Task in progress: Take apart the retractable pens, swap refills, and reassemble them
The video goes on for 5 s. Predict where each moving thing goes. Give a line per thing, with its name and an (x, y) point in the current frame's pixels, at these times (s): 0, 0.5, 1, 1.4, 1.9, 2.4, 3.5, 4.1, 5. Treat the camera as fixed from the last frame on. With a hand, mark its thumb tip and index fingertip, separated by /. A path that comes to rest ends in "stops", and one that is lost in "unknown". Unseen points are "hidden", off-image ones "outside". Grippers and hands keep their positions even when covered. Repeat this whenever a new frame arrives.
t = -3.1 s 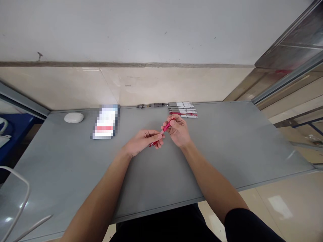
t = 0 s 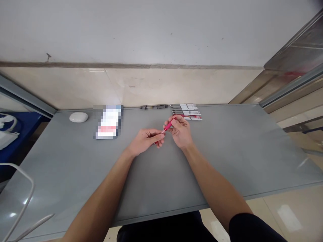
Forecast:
left hand: (164, 136)/(164, 140) (164, 133)/(165, 133) (164, 133)/(165, 133) (166, 133)/(168, 138) (166, 131)/(168, 136) (164, 134)/(166, 137) (166, 133)/(166, 138) (166, 132)/(166, 136) (166, 131)/(165, 139)

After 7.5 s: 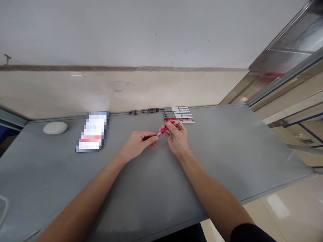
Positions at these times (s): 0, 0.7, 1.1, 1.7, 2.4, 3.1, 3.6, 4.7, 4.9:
red retractable pen: (158, 134) (150, 118) (156, 120) (178, 126) stops
left hand: (159, 138)/(158, 143) (155, 118)/(154, 120) (157, 121)/(159, 120) (150, 138)/(147, 126) unknown
right hand: (168, 122)/(171, 124) (170, 120)/(167, 120) (169, 122)/(169, 119) (191, 113)/(187, 116) (193, 119)/(189, 127) (195, 119)/(191, 126) stops

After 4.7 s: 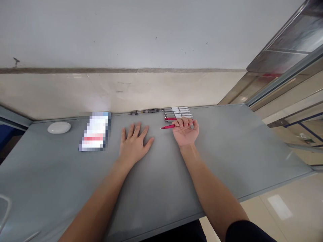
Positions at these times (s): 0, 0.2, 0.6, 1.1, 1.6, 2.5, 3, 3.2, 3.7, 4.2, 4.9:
red retractable pen: (178, 125) (178, 125) (179, 125) (178, 125) (178, 125) (168, 127) (165, 134) (176, 128) (179, 123) (180, 125) (182, 127)
right hand: (194, 119)/(191, 126) (193, 120)/(192, 125) (194, 120)/(192, 125) (194, 120)/(192, 126) (198, 119)/(191, 125) (173, 126)/(168, 119) (169, 135)/(159, 135) (175, 128)/(170, 128) (181, 123)/(176, 124) (180, 122)/(176, 123) (156, 136)/(153, 131)

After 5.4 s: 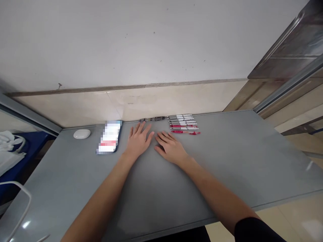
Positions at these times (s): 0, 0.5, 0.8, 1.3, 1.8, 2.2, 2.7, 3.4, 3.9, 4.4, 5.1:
black retractable pen: (153, 120) (153, 120) (152, 119) (153, 121) (152, 135) (158, 146) (159, 145) (159, 146) (160, 145) stops
left hand: (152, 134)/(151, 125) (149, 124)/(153, 121) (149, 123)/(153, 122) (149, 124)/(153, 123) (150, 138)/(152, 136) (158, 145)/(161, 144) (162, 145)/(164, 146) (161, 146)/(164, 151) (162, 146)/(164, 152) (163, 145)/(163, 150) (164, 146)/(165, 154)
right hand: (157, 147)/(155, 137) (158, 147)/(155, 138) (158, 147)/(155, 138) (157, 147)/(155, 139) (162, 138)/(159, 130) (166, 129)/(163, 127) (167, 130)/(169, 129) stops

